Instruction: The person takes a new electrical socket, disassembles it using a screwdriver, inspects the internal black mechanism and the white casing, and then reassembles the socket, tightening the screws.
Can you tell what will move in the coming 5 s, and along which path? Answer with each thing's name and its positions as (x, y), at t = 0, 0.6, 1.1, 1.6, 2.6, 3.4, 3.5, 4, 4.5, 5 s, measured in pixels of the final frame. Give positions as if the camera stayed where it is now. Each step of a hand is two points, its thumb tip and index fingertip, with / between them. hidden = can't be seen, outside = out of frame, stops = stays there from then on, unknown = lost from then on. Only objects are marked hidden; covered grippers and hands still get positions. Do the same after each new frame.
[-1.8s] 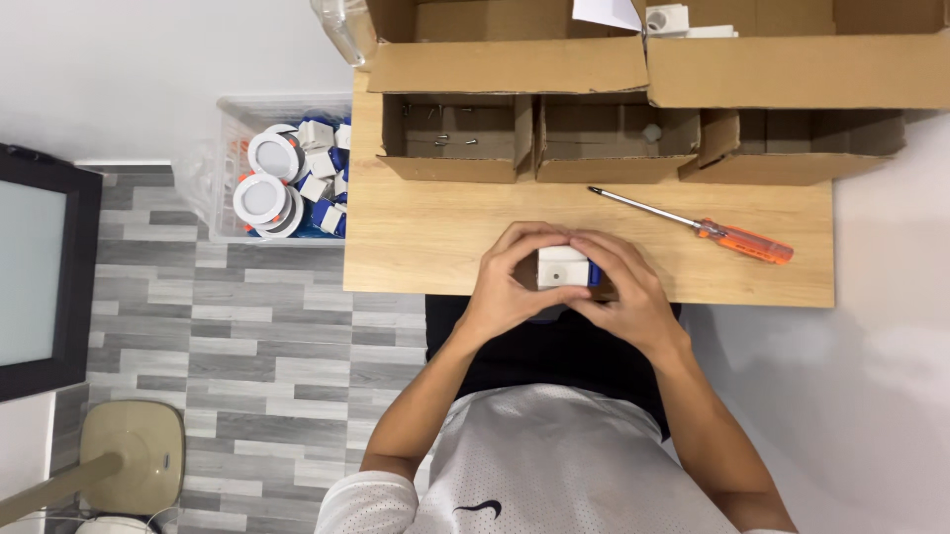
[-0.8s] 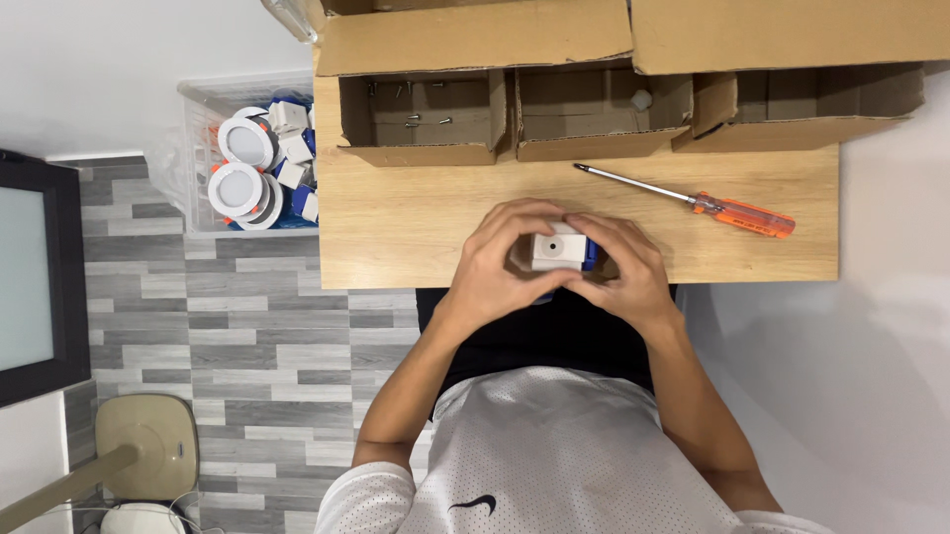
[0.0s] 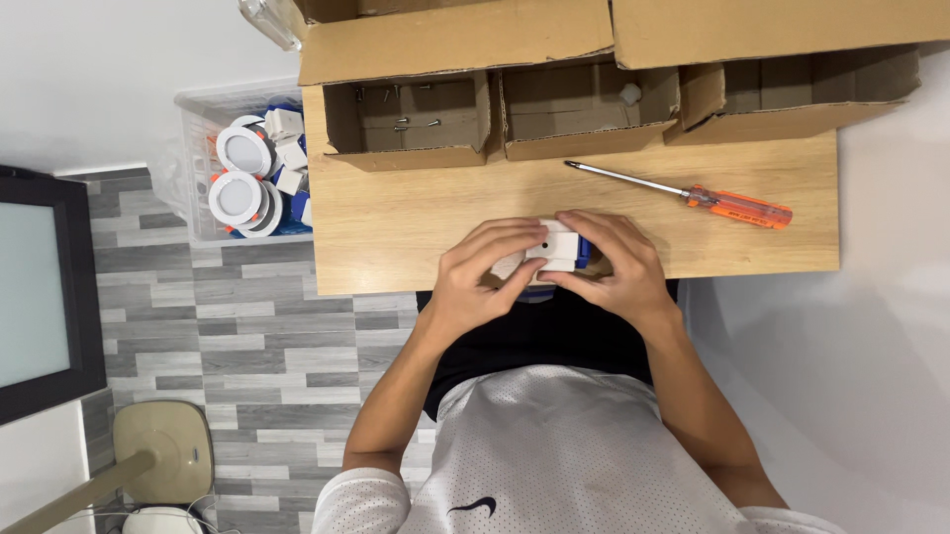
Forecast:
white and blue electrical socket: (557, 249) (558, 249) (557, 249) (559, 249) (556, 249) (560, 248) (560, 248) (565, 250) (562, 250) (546, 225)
orange-handled screwdriver: (692, 194) (692, 194) (692, 194) (692, 194) (692, 194) (692, 194) (692, 194) (692, 194) (695, 203) (726, 250)
white round plastic cap: (506, 266) (506, 263) (510, 267) (513, 266) (462, 206) (558, 113) (553, 104) (579, 88) stops
left hand: (546, 258)/(547, 239) (543, 256)/(539, 232) (548, 255)/(545, 229) (551, 255)/(560, 235) (427, 187)/(483, 194) (576, 127)/(576, 119) (559, 116)/(570, 114) (568, 224)/(568, 205) (591, 277)/(591, 232) (576, 248)/(573, 207)
right hand: (547, 270)/(564, 216) (547, 267)/(564, 216) (548, 268)/(565, 217) (547, 268)/(564, 216) (547, 270)/(567, 220) (549, 270)/(569, 218) (549, 270)/(567, 218) (624, 254)/(651, 209) (715, 225)/(737, 205) (789, 261)/(789, 248)

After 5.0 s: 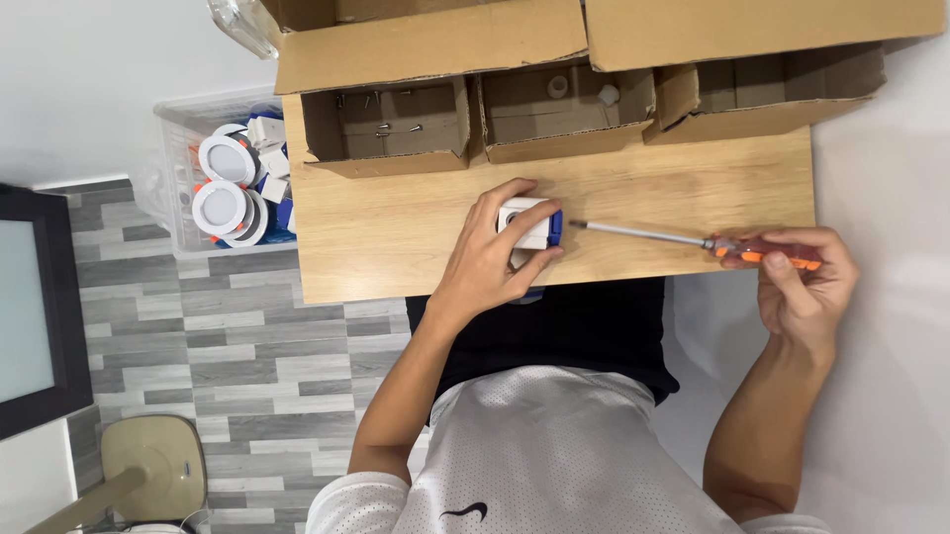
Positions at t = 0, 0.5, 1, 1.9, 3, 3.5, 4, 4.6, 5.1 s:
orange-handled screwdriver: (710, 243) (692, 252) (686, 255) (684, 257) (679, 261) (682, 257) stops
right hand: (771, 253)/(771, 240) (754, 254)/(755, 245) (731, 259)/(733, 250) (729, 267)/(732, 253) (741, 246)/(715, 251) (718, 278)/(737, 265) (726, 266)/(728, 257) (735, 246)/(721, 262) (721, 277)/(741, 256)

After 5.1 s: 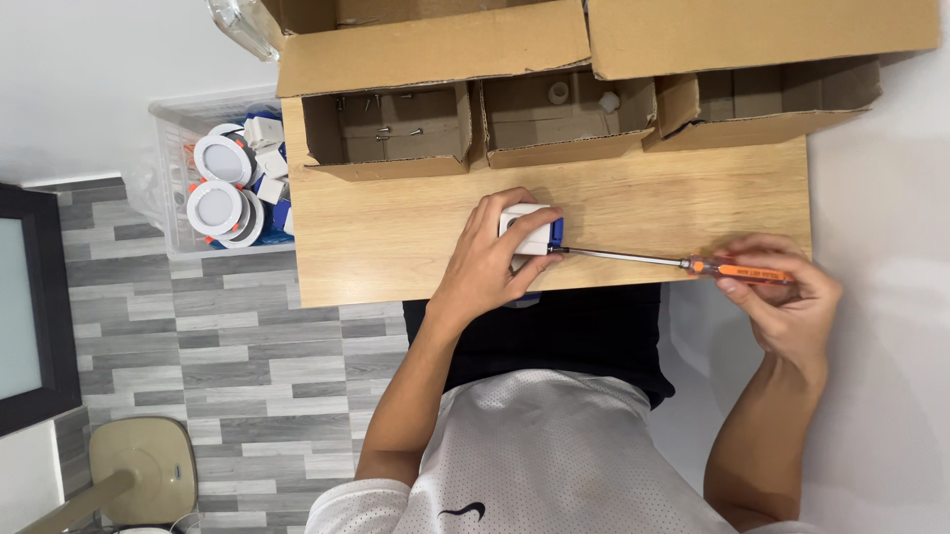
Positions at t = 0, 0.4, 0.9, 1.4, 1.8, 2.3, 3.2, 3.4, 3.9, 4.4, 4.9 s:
orange-handled screwdriver: (686, 264) (685, 270) (684, 268) (687, 265) (685, 271) (686, 268) (685, 271) (687, 270) (697, 275) (712, 275) (723, 271)
small metal screw: hidden hidden hidden hidden (553, 251) (553, 251) (553, 251) (553, 251) (555, 256) (461, 173) hidden
left hand: (559, 253)/(556, 212) (562, 252)/(556, 211) (559, 252)/(556, 210) (546, 254)/(554, 212) (545, 254)/(554, 211) (546, 254)/(554, 212) (546, 252)/(553, 211) (548, 251)/(552, 212) (560, 259)/(558, 231) (453, 182)/(451, 178) (429, 149)/(407, 167)
right hand: (720, 284)/(740, 263) (732, 270)/(731, 263) (752, 253)/(724, 267) (727, 286)/(747, 273) (733, 266)/(727, 264) (711, 295)/(736, 256) (730, 271)/(730, 266) (726, 285)/(742, 274) (738, 295)/(756, 283) (760, 297)/(775, 285) (764, 301)/(786, 283)

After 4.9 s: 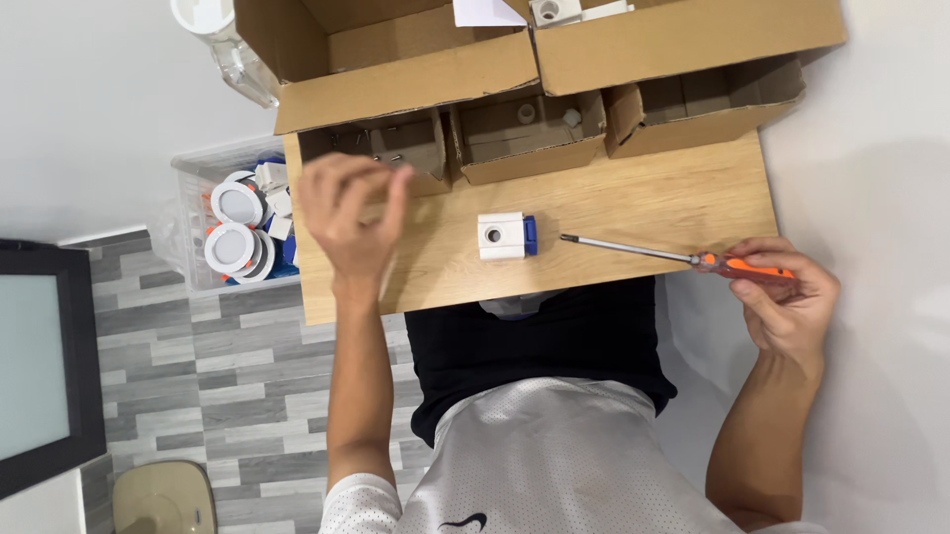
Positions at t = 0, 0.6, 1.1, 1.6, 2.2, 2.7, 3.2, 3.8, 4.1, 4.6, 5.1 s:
orange-handled screwdriver: (695, 260) (695, 250) (669, 258) (661, 259) (656, 265) stops
left hand: (406, 164)/(388, 180) (541, 266)/(521, 217) (544, 273)/(522, 241) (542, 272)/(528, 234) stops
right hand: (736, 285)/(753, 265) (762, 258)/(765, 247) (733, 259)/(734, 250) (724, 257)/(723, 248) (705, 273)/(706, 258) (704, 255)/(691, 267) (708, 267)/(692, 244) (706, 261)/(690, 250) (695, 269)/(695, 262) (700, 258)/(694, 258) (704, 267)/(695, 248)

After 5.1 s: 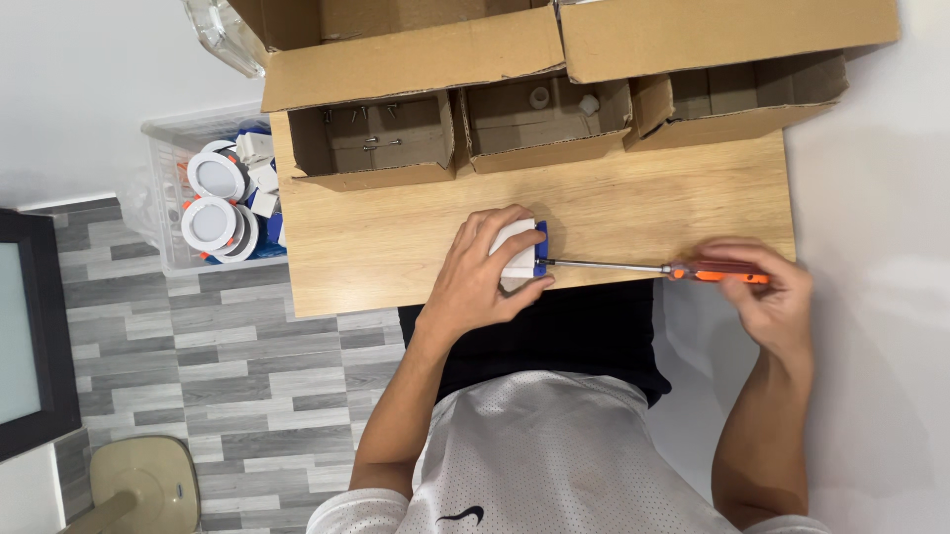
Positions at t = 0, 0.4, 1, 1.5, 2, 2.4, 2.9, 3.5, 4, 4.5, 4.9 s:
left hand: (553, 276)/(541, 235) (536, 267)/(540, 238) (538, 267)/(539, 237) (536, 266)/(539, 237) (536, 266)/(538, 236) (536, 266)/(538, 237) (536, 266)/(538, 237) (537, 264)/(538, 237) (536, 263)/(538, 238) (539, 262)/(539, 245) (547, 263)/(548, 257)
right hand: (720, 274)/(710, 252) (712, 280)/(719, 266) (721, 268)/(716, 265) (725, 267)/(711, 257) (713, 286)/(727, 274) (723, 267)/(711, 265) (722, 280)/(710, 254) (704, 292)/(723, 265) (719, 285)/(726, 274) (723, 297)/(738, 289) (722, 292)/(736, 283)

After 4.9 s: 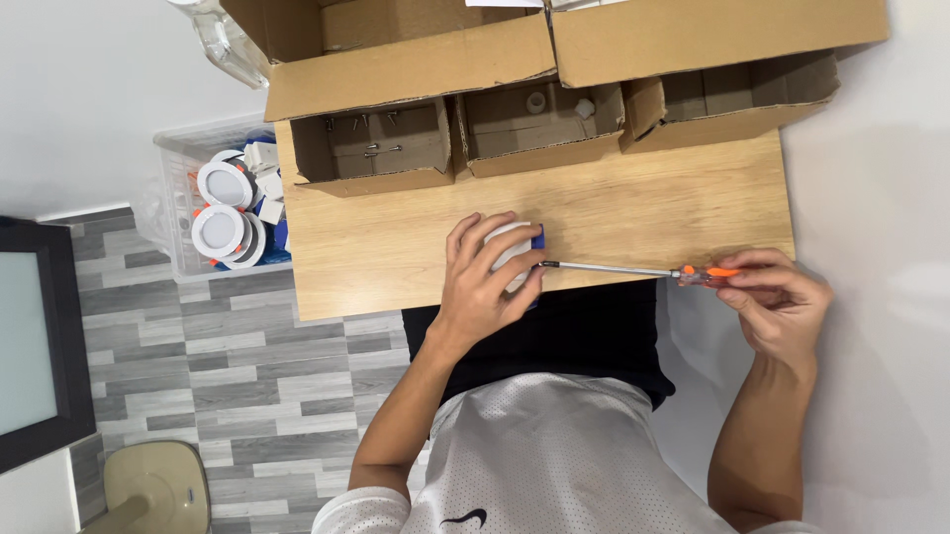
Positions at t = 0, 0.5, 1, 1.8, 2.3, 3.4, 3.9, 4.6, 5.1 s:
orange-handled screwdriver: (677, 274) (695, 276) (702, 262) (695, 267) (680, 270) (673, 270) stops
small metal screw: (537, 264) (406, 162) hidden hidden hidden hidden hidden hidden hidden
left hand: (544, 263)/(544, 258) (414, 161)/(395, 165) (526, 259)/(507, 214) (550, 265)/(530, 237) (551, 267)/(538, 242) (547, 265)/(546, 241) stops
right hand: (720, 291)/(734, 282) (741, 294)/(757, 287) (744, 289)/(765, 271) (767, 274)/(766, 264) (753, 275)/(751, 264) (746, 265)/(729, 268) (719, 291)/(734, 272) (717, 288)/(731, 270) (720, 273)/(716, 258)

